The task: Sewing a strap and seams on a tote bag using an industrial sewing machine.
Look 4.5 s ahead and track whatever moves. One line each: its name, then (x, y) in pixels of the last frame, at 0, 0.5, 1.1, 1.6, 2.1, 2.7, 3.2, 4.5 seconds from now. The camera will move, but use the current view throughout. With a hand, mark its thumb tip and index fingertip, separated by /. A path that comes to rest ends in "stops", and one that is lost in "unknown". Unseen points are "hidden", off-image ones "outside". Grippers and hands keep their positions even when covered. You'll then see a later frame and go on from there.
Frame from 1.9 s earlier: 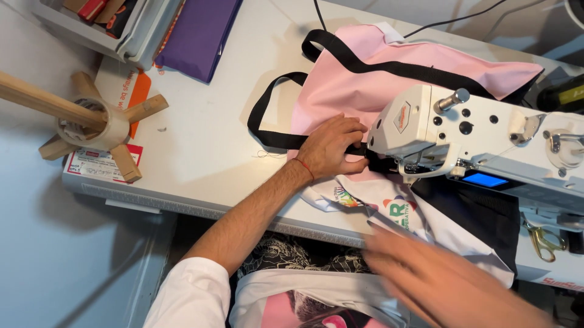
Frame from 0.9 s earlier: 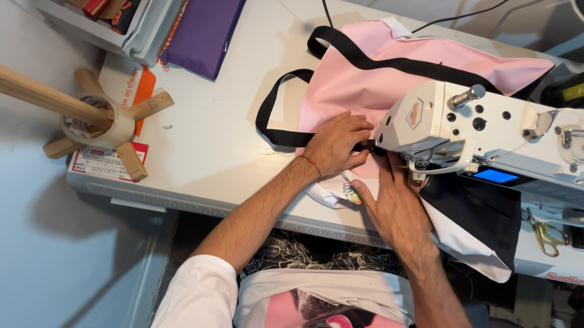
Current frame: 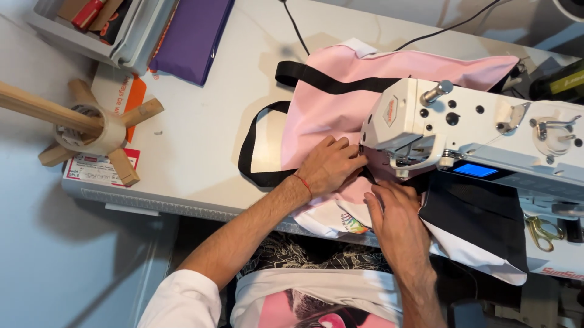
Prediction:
pink, black and white tote bag with black straps: (354, 128) (353, 131) (355, 132) (352, 134) (351, 135) (352, 127) (357, 113) (360, 117)
left hand: (356, 174)/(361, 162) (352, 174)/(342, 174) (319, 151)/(324, 145) (351, 182)/(352, 169) (365, 190)/(370, 177) (347, 180)/(346, 161) (347, 172)/(352, 139) (345, 162)/(343, 149)
right hand: (367, 198)/(377, 188) (377, 199)/(369, 175) (377, 199)/(371, 183) (384, 200)/(378, 181) (374, 207)/(387, 176) (354, 205)/(369, 176) (334, 199)/(365, 161) (337, 196)/(371, 162)

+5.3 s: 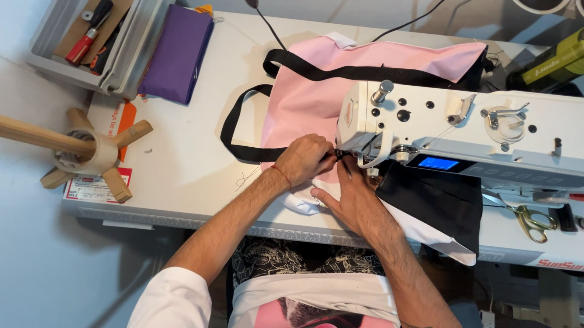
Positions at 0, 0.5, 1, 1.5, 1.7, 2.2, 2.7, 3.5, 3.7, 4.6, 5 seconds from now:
left hand: (333, 160)/(326, 157) (322, 131)/(320, 128) (328, 168)/(325, 161) (325, 163)/(322, 158) (327, 159)/(323, 154) (327, 168)/(325, 158) (323, 171)/(332, 160) stops

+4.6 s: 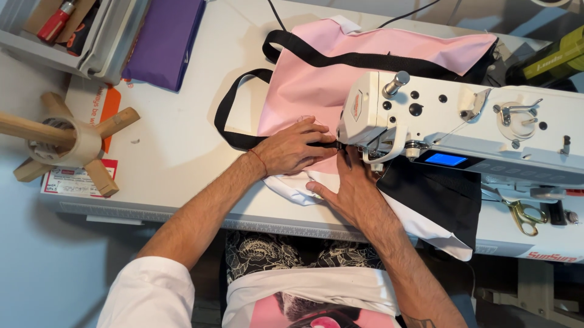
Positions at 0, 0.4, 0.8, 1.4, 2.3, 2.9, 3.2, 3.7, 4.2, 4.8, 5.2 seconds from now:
right hand: (308, 187)/(343, 144) (309, 186)/(342, 143) (310, 185)/(342, 143) (313, 229)/(328, 181) (489, 223)/(512, 205) (480, 214)/(485, 206) (482, 219)/(508, 205) (453, 239)/(462, 229) (314, 208)/(348, 157) (318, 205)/(352, 167) (322, 203)/(352, 163)

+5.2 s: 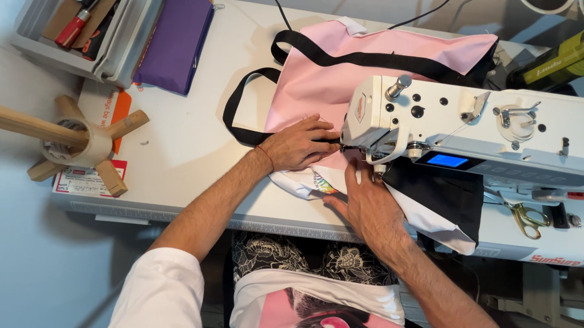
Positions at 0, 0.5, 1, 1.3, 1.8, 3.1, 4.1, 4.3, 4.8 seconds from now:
pink, black and white tote bag with black straps: (336, 104) (336, 106) (335, 95) (321, 98) (316, 111) (318, 120) (309, 123) stops
left hand: (329, 156)/(336, 150) (316, 143)/(328, 126) (318, 163)/(327, 134) (335, 183)/(324, 147) (329, 187)/(315, 171) (330, 201)/(338, 166) (334, 213)/(337, 167) (329, 222)/(333, 170) (318, 237)/(337, 225)
right hand: (325, 201)/(355, 162) (326, 251)/(345, 203) (376, 218)/(393, 189) (395, 173)/(415, 156) (416, 164)/(420, 162) (343, 263)/(325, 239) (348, 232)/(367, 228) (351, 218)/(357, 199) (334, 254)/(358, 201)

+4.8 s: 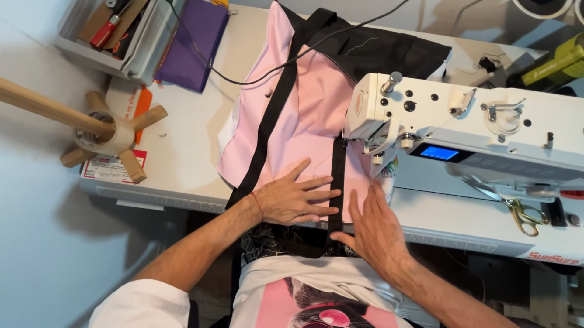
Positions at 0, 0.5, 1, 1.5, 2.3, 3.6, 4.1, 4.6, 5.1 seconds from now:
pink, black and white tote bag with black straps: (312, 111) (313, 111) (317, 117) (322, 116) (321, 115) (323, 114) (323, 107) (322, 103) (324, 97)
left hand: (320, 221)/(339, 211) (337, 183)/(338, 153) (338, 208)/(341, 154) (336, 215)/(342, 165) (336, 216)/(342, 164) (336, 217)/(342, 162) (337, 209)/(341, 153) (336, 204)/(341, 146) (336, 201)/(341, 142)
right hand: (336, 237)/(359, 187) (319, 245)/(339, 201) (318, 257)/(341, 211) (322, 271)/(338, 229) (473, 243)/(502, 221) (480, 228)/(521, 210) (458, 226)/(490, 209) (327, 242)/(338, 217) (326, 238)/(339, 213)

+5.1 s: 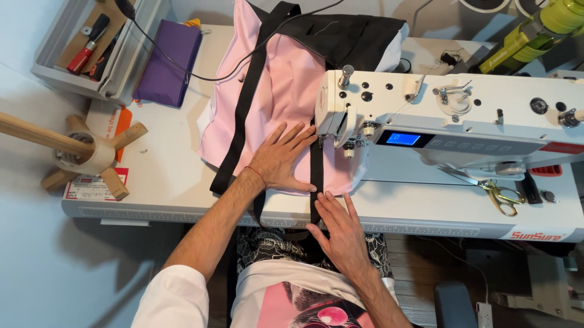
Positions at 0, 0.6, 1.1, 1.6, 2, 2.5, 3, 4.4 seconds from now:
pink, black and white tote bag with black straps: (290, 93) (291, 77) (291, 68) (290, 67) (288, 66) (287, 58) (284, 50) (281, 47)
left hand: (314, 191)/(313, 134) (313, 179)/(311, 121) (313, 168)/(312, 110) (312, 164)/(313, 129) (312, 164)/(311, 125) (312, 156)/(313, 114) (312, 146)/(313, 104) (309, 137)/(313, 97)
right hand: (308, 227)/(318, 201) (306, 216)/(317, 188) (303, 208)/(317, 179) (301, 216)/(313, 189) (299, 218)/(314, 187) (297, 214)/(314, 181) (296, 208)/(314, 174) (421, 172)/(442, 164)

